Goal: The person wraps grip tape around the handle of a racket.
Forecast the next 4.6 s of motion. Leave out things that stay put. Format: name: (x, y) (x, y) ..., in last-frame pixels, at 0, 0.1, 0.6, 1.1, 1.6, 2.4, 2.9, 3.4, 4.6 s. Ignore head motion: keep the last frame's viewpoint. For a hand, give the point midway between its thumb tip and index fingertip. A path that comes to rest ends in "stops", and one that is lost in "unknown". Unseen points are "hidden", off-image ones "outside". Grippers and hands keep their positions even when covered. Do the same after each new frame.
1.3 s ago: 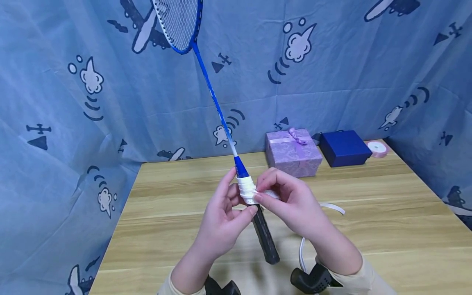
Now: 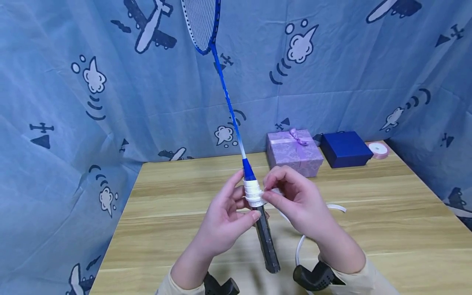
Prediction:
right hand: (273, 193) (271, 192) (268, 190) (265, 184) (265, 190) (268, 193) (268, 191) (268, 195) (261, 194)

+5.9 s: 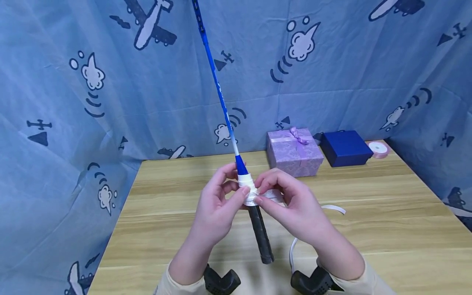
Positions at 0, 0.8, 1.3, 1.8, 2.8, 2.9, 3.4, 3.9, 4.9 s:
blue badminton racket: (228, 121) (236, 122) (247, 121) (230, 121) (237, 121) stops
right hand: (267, 196) (266, 193) (265, 192) (268, 192) (267, 185) (266, 183) (264, 183) (265, 183) (269, 185)

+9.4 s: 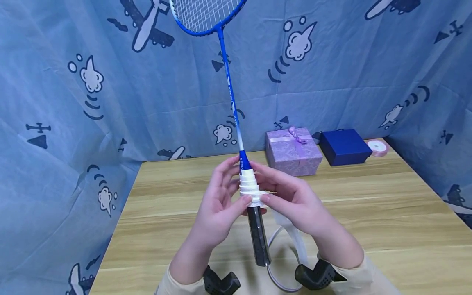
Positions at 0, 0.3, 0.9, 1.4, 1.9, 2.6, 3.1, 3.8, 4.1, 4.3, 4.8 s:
blue badminton racket: (237, 119) (242, 119) (232, 122) (230, 122) (234, 122) (223, 122) (227, 122) (221, 123) (225, 121) (222, 121) (230, 122)
right hand: (265, 180) (265, 180) (258, 183) (262, 185) (259, 183) (261, 182) (260, 184) stops

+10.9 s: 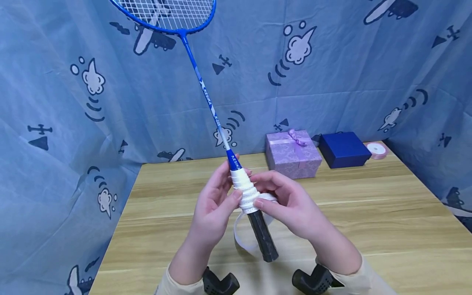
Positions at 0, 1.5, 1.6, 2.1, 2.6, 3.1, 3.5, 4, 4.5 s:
blue badminton racket: (218, 122) (223, 123) (225, 123) (227, 121) (227, 120) (219, 124) (222, 123) (218, 124) (211, 126)

